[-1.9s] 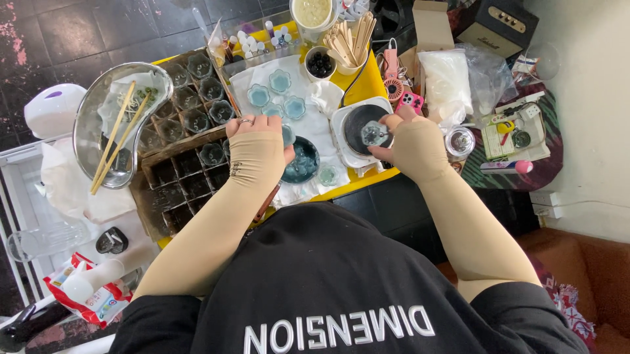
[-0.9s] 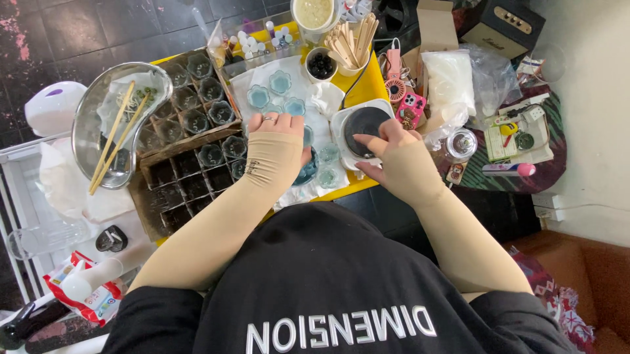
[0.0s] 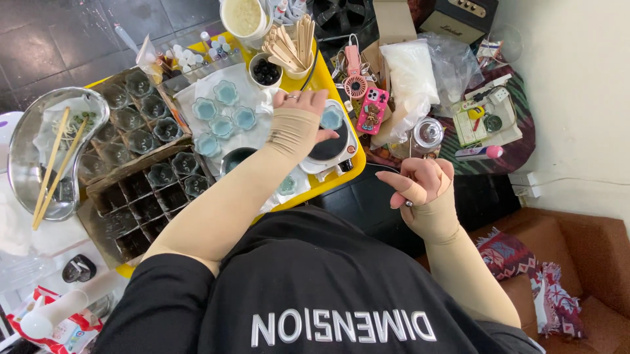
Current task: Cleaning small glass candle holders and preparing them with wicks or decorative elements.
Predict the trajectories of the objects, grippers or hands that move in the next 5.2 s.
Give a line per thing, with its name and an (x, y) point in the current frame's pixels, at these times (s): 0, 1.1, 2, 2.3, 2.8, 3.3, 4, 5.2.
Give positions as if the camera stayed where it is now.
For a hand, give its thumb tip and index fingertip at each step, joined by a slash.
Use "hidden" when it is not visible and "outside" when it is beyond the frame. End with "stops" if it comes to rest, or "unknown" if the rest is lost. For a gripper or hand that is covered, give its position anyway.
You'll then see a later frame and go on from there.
flower-shaped glass holder with blue wax: (245, 118) (304, 129) (311, 128) (311, 128) (311, 128) (311, 128) hidden (307, 126)
flower-shaped glass holder with blue wax: (222, 127) (222, 127) (222, 127) (222, 127) (224, 127) (290, 146) (335, 143) (337, 138)
thin metal scraping tool: (384, 167) (379, 163) hidden hidden hidden (377, 166) (402, 158) (380, 168)
left hand: (330, 134)/(320, 100) (305, 149)/(292, 120) (235, 134)/(195, 126) (234, 135)/(198, 124) (235, 142)/(210, 127) (290, 160)/(271, 134) (323, 159)/(328, 133) (303, 145)/(305, 114)
right hand: (387, 195)/(379, 177) (387, 181)/(383, 167) (378, 176)/(373, 167) (378, 177)/(374, 168) (379, 181)/(373, 170) (384, 179)/(381, 170) (396, 183)/(392, 173) (384, 180)/(380, 173)

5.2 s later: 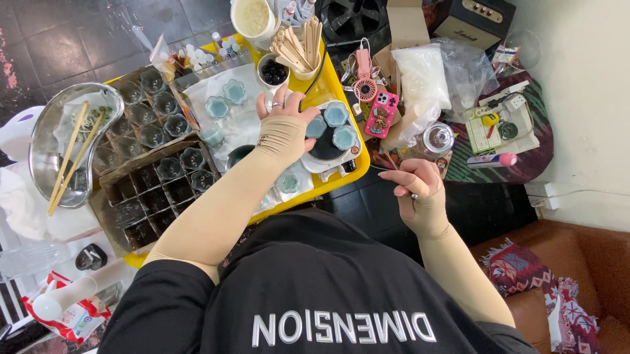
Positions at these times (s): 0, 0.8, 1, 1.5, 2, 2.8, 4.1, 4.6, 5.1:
flower-shaped glass holder with blue wax: (234, 91) (240, 91) (242, 89) (286, 147) (314, 150) (323, 145) stops
left hand: (312, 146)/(315, 115) (246, 107)/(232, 83) (249, 106)/(232, 82) (300, 162)/(285, 137) (324, 169)/(305, 147) (320, 175)/(304, 104) (221, 149)/(213, 145) (207, 139)/(212, 136) (277, 165)/(269, 142)
right hand: (387, 181)/(385, 175) (385, 188)/(382, 177) (386, 187)/(383, 177) (388, 183)/(384, 175) (388, 182)/(384, 173) (387, 179)/(383, 172) (376, 177)/(373, 167) (377, 181)/(375, 169) (386, 186)/(381, 168)

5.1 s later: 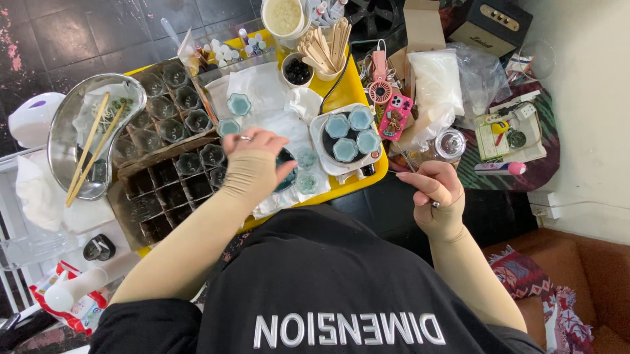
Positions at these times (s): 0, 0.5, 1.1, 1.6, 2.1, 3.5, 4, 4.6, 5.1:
clear glass candle holder with wax residue: (306, 157) hidden hidden (288, 153) (257, 173) (267, 186) (267, 186) (269, 184) (272, 186)
thin metal scraping tool: (399, 172) (410, 163) (409, 162) (392, 166) (293, 179) (288, 184) (292, 190) stops
left hand: (292, 166)/(285, 142) (316, 165)/(306, 143) (307, 160)/(300, 141) (294, 170)/(286, 137) (270, 186)/(260, 153) (280, 198)/(276, 170) (281, 201)/(274, 172) (281, 194)/(273, 167) (286, 199)/(281, 172)
right hand: (408, 194)/(402, 175) (415, 206)/(408, 182) (414, 205)/(408, 185) (424, 216)/(416, 189) (333, 179)/(325, 186) (329, 188)/(328, 197) (339, 187)/(338, 196) (331, 207)/(332, 213) (340, 199)/(340, 206)

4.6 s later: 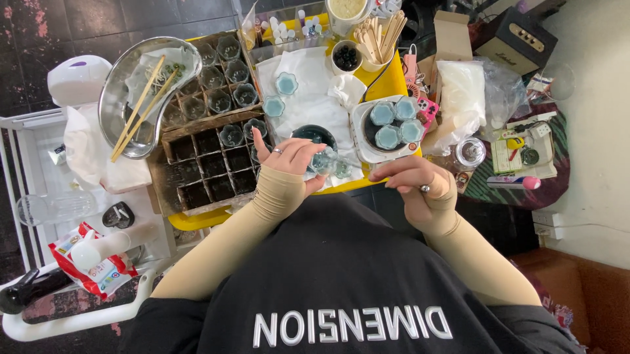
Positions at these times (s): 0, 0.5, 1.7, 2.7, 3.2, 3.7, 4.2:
right hand: (389, 184)/(390, 189) (397, 177)/(398, 184) (395, 163)/(396, 169) (408, 180)/(407, 186) (401, 180)/(400, 188) (405, 196)/(402, 201) (394, 199)/(394, 202)

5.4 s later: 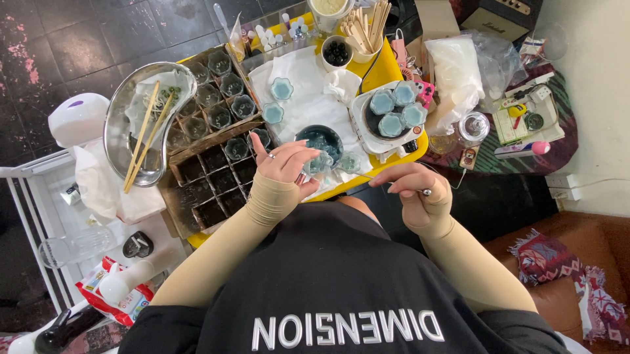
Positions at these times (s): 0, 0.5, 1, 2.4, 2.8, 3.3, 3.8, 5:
clear glass candle holder with wax residue: (317, 162) (321, 159) (320, 157) (314, 153) (310, 153) (309, 153) (307, 150) (315, 171)
thin metal scraping tool: (356, 173) (368, 157) (359, 154) (357, 139) (340, 152) (339, 162) (342, 152) (338, 156)
left hand: (315, 178)/(315, 156) (313, 178)/(319, 150) (318, 177)/(316, 148) (316, 173)/(309, 144) (313, 168)/(306, 142) (312, 168)/(305, 142) (314, 167)/(301, 141) (317, 190)/(316, 161)
right hand: (403, 186)/(398, 187) (421, 151)/(411, 152) (423, 132)/(412, 136) (413, 139)/(406, 141) (368, 181)/(363, 179) (362, 193)/(355, 189) (370, 179)/(369, 176) (381, 142)/(380, 148)

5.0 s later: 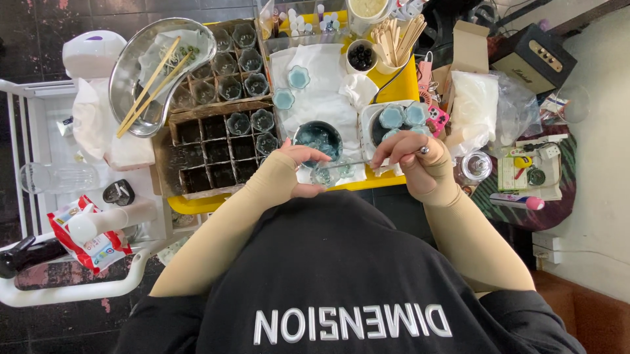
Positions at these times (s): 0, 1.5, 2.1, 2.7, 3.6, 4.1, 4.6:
clear glass candle holder with wax residue: (323, 173) (318, 171) (325, 163) (325, 164) (324, 156) stops
thin metal scraping tool: (352, 163) (354, 163) (361, 162) (367, 154) (361, 164) stops
left hand: (320, 192)/(326, 163) (320, 191)/(327, 161) (321, 183)/(326, 152) (323, 183)/(326, 153) (322, 172)/(323, 147) (319, 161)/(317, 143) (321, 168)/(321, 144)
right hand: (398, 160)/(394, 166) (416, 153)/(407, 156) (415, 163)/(406, 165) (428, 157)/(417, 157) (410, 167)/(405, 171) (408, 174)/(405, 180) (401, 167)/(399, 177)

